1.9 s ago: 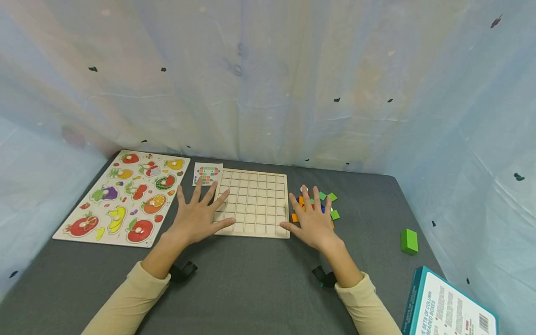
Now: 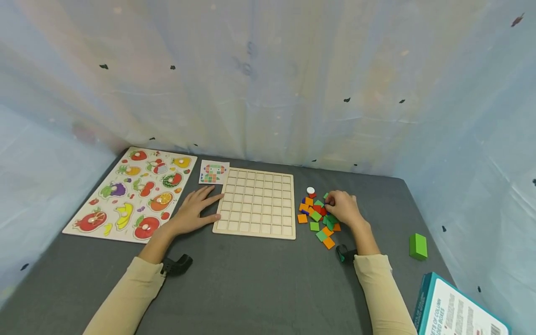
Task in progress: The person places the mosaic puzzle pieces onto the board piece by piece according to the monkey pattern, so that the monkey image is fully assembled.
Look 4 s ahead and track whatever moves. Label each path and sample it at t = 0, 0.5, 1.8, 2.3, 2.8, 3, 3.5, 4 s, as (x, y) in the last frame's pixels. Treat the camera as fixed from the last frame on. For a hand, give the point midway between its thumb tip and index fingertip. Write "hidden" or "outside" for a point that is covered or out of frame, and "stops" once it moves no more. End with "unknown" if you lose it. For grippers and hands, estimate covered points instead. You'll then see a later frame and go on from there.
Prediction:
blue semicircle tile: (327, 201) (326, 198) (289, 194) (284, 193) stops
right hand: (323, 206) (322, 198) (290, 192) (285, 200) (309, 195) (329, 198) (338, 216) (334, 226)

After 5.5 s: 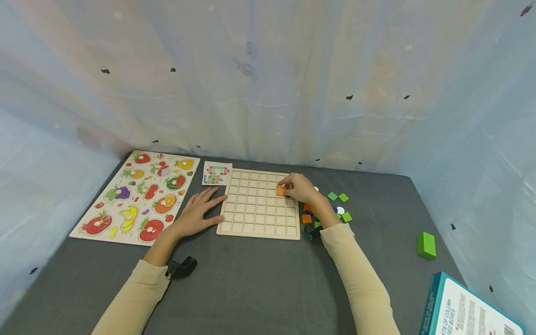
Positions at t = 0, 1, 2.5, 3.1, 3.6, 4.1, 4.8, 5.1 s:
red quarter-circle tile: hidden (315, 195) (282, 181) (280, 185) stops
red quarter-circle tile: (322, 208) (322, 208) (322, 208) (322, 208) (322, 208) (323, 208) (319, 196) (298, 195)
right hand: (277, 189) (309, 196) (277, 180) (277, 184) (296, 183) (317, 207) (312, 197) (292, 196)

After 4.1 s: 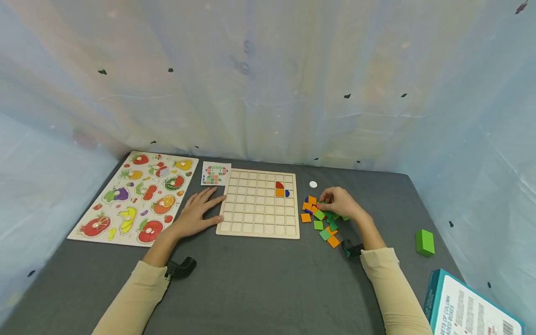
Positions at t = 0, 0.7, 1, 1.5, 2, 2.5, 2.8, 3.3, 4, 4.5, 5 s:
red quarter-circle tile: (322, 207) (318, 195) (297, 194) (281, 201) stops
right hand: (316, 206) (311, 196) (291, 195) (276, 199) (274, 200) (274, 208) (271, 216) (330, 204) (339, 213) (324, 213) (316, 202)

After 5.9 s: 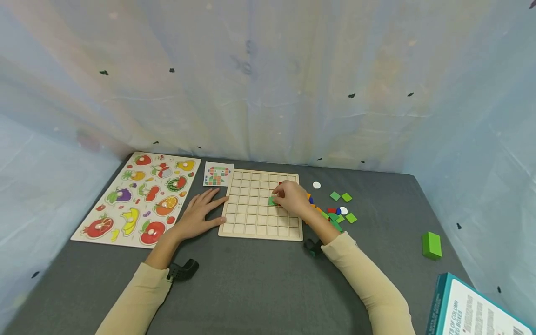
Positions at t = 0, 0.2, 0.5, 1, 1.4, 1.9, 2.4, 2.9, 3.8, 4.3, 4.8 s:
white round eye tile: (343, 210) (343, 210) (343, 210) (344, 211) (344, 205) (340, 200) (283, 190) (273, 192) stops
right hand: (268, 198) (267, 202) (274, 207) (338, 212) (338, 206) (334, 199) (278, 189) (267, 190) (287, 196) (339, 193) (341, 199)

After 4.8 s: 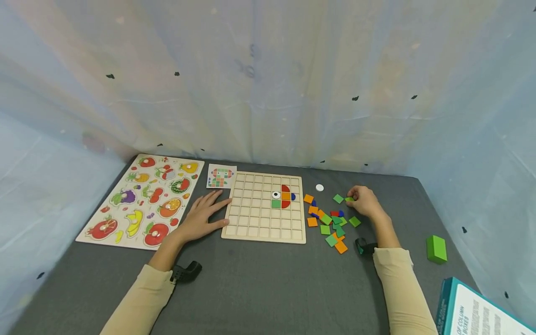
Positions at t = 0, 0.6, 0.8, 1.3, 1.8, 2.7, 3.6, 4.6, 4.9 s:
lime green square tile: (349, 199) (313, 186) (302, 182) (276, 186) stops
lime green square tile: (326, 220) (326, 220) (326, 220) hidden hidden (327, 220) (269, 186) stops

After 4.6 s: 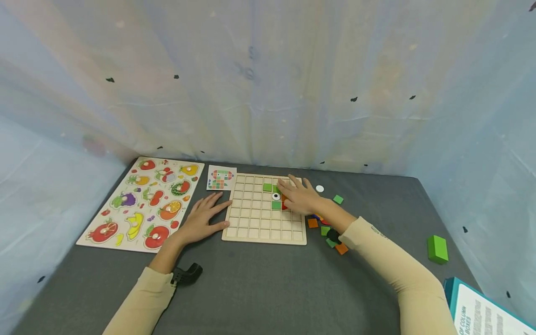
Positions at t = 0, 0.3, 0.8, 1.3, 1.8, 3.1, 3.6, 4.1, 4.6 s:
lime green square tile: (355, 222) (355, 222) (355, 222) (355, 222) (358, 223) (258, 187) stops
right hand: (276, 192) (275, 194) (265, 192) (317, 204) (352, 226) (253, 185) (254, 187) (251, 195) (305, 204)

